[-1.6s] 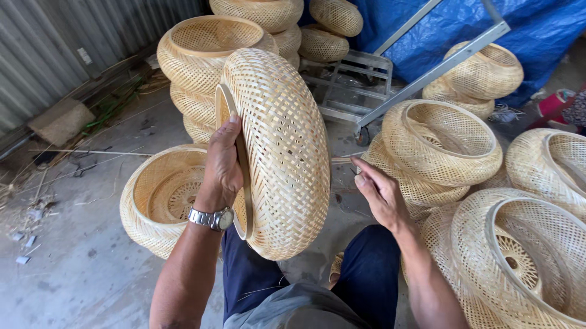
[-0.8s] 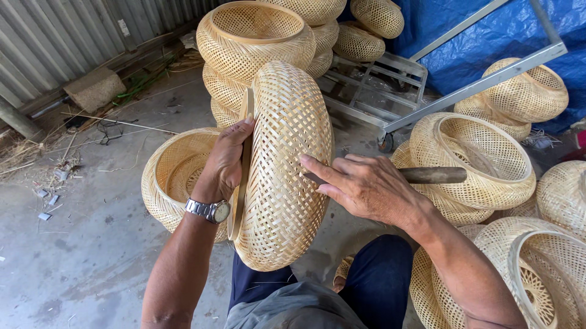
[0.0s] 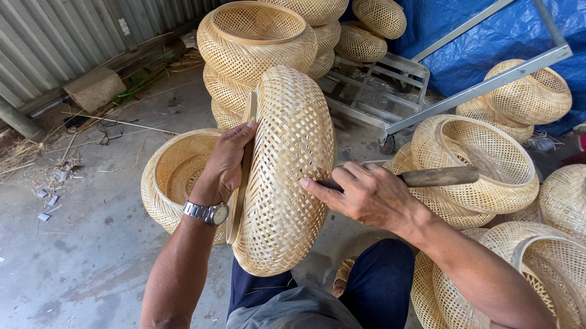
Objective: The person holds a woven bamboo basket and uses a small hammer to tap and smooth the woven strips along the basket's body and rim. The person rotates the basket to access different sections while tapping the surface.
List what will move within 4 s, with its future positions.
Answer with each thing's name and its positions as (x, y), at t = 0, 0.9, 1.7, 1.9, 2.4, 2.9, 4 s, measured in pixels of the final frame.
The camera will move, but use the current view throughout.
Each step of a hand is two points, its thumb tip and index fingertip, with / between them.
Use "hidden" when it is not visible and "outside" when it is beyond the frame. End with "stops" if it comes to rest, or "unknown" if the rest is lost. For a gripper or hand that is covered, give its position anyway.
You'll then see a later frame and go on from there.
round woven bamboo basket: (283, 171) (276, 167) (274, 164) stops
wooden-handled knife: (403, 180) (385, 168) (383, 174) (383, 175) (378, 179) (385, 184) (373, 183)
left hand: (252, 121)/(265, 123) (246, 119)/(255, 124) (244, 117)/(254, 120) (244, 116)/(254, 118) stops
right hand: (329, 189)/(299, 181) (310, 189)/(287, 158) (307, 191)/(285, 158) (309, 188)/(283, 168) (313, 187)/(297, 171) (315, 190)/(306, 152) (305, 193)/(283, 178)

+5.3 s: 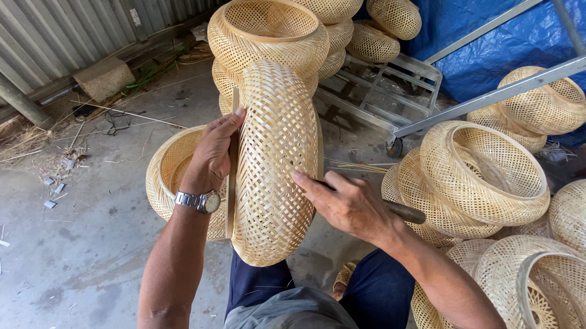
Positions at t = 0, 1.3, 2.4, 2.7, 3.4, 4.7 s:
round woven bamboo basket: (275, 163) (269, 160) (268, 162) stops
wooden-handled knife: (381, 206) (383, 206) (390, 188) (394, 196) (371, 187) (362, 191)
left hand: (241, 110)/(250, 114) (231, 106)/(242, 110) (229, 109)/(242, 114) (217, 111)/(233, 113) (224, 113)/(237, 117) (223, 113)/(234, 117)
right hand: (309, 200)/(293, 176) (310, 202)/(300, 167) (315, 160)/(308, 133) (316, 171)/(307, 138) (293, 197)/(272, 175) (295, 190)/(272, 175)

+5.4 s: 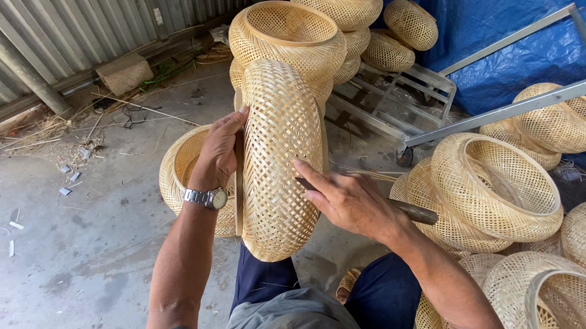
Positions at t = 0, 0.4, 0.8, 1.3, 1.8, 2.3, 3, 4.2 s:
round woven bamboo basket: (281, 160) (282, 160) (276, 153) (276, 152) (274, 152) (275, 155) (266, 157) (253, 162)
wooden-handled knife: (386, 205) (384, 201) (381, 208) (378, 216) (355, 210) (342, 212) (360, 234) (383, 201)
left hand: (243, 108)/(254, 112) (246, 107)/(256, 111) (246, 138)/(258, 133) (249, 144)/(259, 137) (254, 157)/(265, 146) (234, 147)/(247, 146) (225, 155)/(236, 148) (208, 176)/(221, 162)
right hand: (309, 198)/(299, 160) (306, 185)/(292, 155) (313, 166)/(309, 136) (300, 204)/(292, 166) (336, 165)/(328, 172) (324, 175)/(316, 176) (337, 177)/(329, 168) (305, 194)/(306, 149)

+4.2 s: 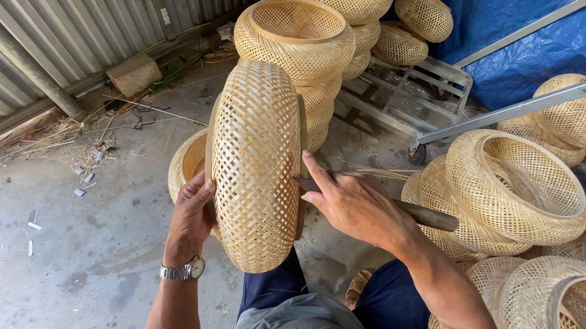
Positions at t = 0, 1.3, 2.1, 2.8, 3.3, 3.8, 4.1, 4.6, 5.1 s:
wooden-handled knife: (392, 207) (392, 198) (394, 194) (382, 205) (383, 209) (386, 208) (394, 202) (366, 202) (335, 208)
left hand: (212, 182)/(224, 167) (214, 184)/(225, 169) (215, 185)/(226, 170) (214, 184)/(224, 166) (215, 183)/(225, 169) (220, 183)/(230, 168) (223, 185)/(234, 168) (220, 183)/(230, 170) (206, 190)/(234, 178)
right hand: (310, 201)/(310, 154) (305, 195)/(305, 145) (305, 195)/(300, 140) (297, 188)/(285, 156) (301, 191)/(291, 154) (303, 199)/(295, 152) (306, 196)/(297, 150) (314, 175)/(314, 144) (314, 175)/(305, 175)

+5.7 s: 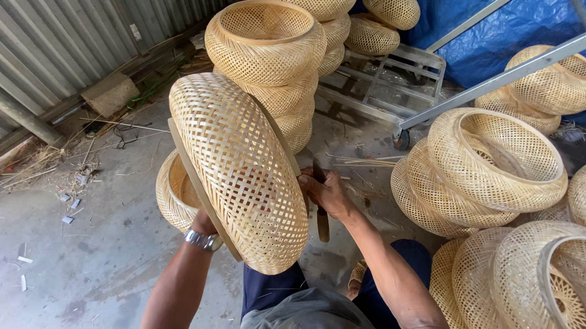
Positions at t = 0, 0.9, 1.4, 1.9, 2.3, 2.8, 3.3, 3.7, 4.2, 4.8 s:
round woven bamboo basket: (240, 173) (237, 174) (239, 177) (238, 177) (246, 174) (250, 166) (259, 167) (261, 184) (263, 177) (274, 167)
wooden-handled knife: (321, 203) (324, 205) (324, 209) (321, 210) (320, 208) (313, 202) (328, 178) (327, 184) (330, 227) (333, 208)
left hand: (236, 167)/(252, 162) (242, 162)/(254, 155) (241, 178)/(250, 170) (227, 185)/(228, 172) (172, 200)/(160, 188) (202, 197)/(220, 204) (200, 153)/(217, 148) (208, 156)/(222, 151) (210, 145)/(223, 143) (210, 198)/(239, 193)
right hand: (303, 179)/(296, 185) (304, 183)/(297, 188) (303, 187)/(297, 191) (303, 188)/(297, 190) (302, 183)/(295, 186) (300, 171)/(293, 168) (310, 141)/(305, 151) (309, 145)/(306, 157) (315, 193)/(309, 195) (322, 176)/(314, 174)

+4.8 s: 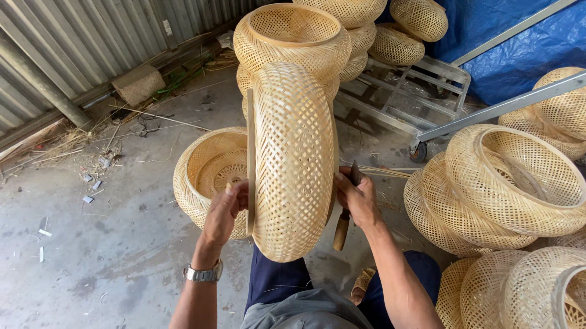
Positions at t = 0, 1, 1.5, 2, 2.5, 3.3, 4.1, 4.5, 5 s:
wooden-handled knife: (346, 207) (380, 217) (383, 197) (385, 176) (388, 155) (409, 167) (407, 174) (420, 169) (398, 191)
left hand: (228, 186)/(255, 184) (279, 205)/(277, 194) (286, 210)/(282, 197) (287, 211)/(283, 197) (297, 212)/(293, 197) (326, 208)/(314, 195) (329, 208)/(316, 194) (325, 210)/(312, 195) (297, 207)/(302, 197)
right hand: (338, 176)/(330, 173) (328, 157)/(330, 153) (315, 150)/(316, 146) (317, 149)/(318, 145) (312, 143)/(314, 102) (314, 154)/(310, 115) (316, 150)/(308, 124) (336, 122)/(331, 101) (366, 150)/(369, 159)

